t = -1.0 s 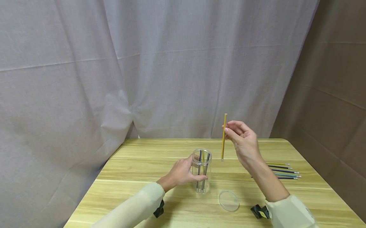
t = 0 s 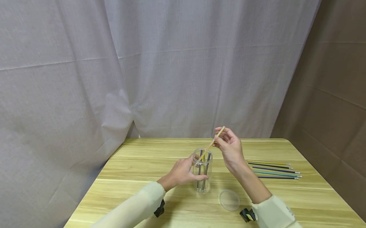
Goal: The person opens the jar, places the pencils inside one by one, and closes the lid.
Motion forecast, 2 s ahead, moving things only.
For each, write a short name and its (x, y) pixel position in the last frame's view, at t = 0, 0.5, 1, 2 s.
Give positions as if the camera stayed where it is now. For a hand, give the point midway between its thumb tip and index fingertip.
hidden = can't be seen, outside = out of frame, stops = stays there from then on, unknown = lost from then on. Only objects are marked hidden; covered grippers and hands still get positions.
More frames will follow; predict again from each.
yellow pencil: hidden (210, 154) (209, 155) (203, 173)

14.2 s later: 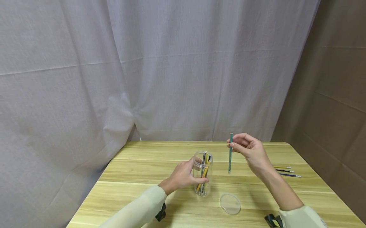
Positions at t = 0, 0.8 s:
teal pencil: (230, 153) (223, 137)
right hand: (237, 141) (234, 122)

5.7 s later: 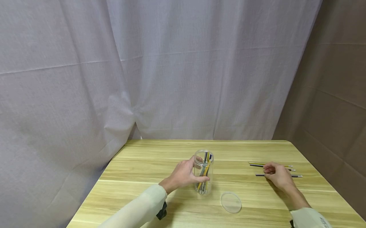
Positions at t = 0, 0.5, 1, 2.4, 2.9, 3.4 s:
dark blue pencil: (278, 175) (277, 179) (267, 178) (238, 164) (230, 150) (221, 137)
right hand: (269, 170) (264, 175) (257, 172) (239, 150) (235, 137) (232, 125)

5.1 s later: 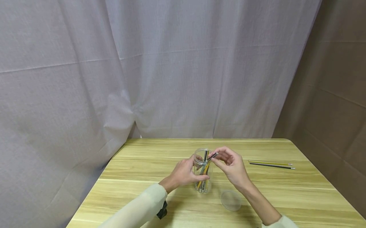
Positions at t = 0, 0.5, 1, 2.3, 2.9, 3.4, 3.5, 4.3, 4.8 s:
black pencil: (272, 166) (272, 166) (272, 166) (273, 169) (271, 172) (263, 176) (260, 174) (239, 164) (227, 155)
right hand: (218, 156) (235, 148) (263, 145) (267, 164) (262, 170) (252, 169) (249, 168) (237, 153) (231, 144)

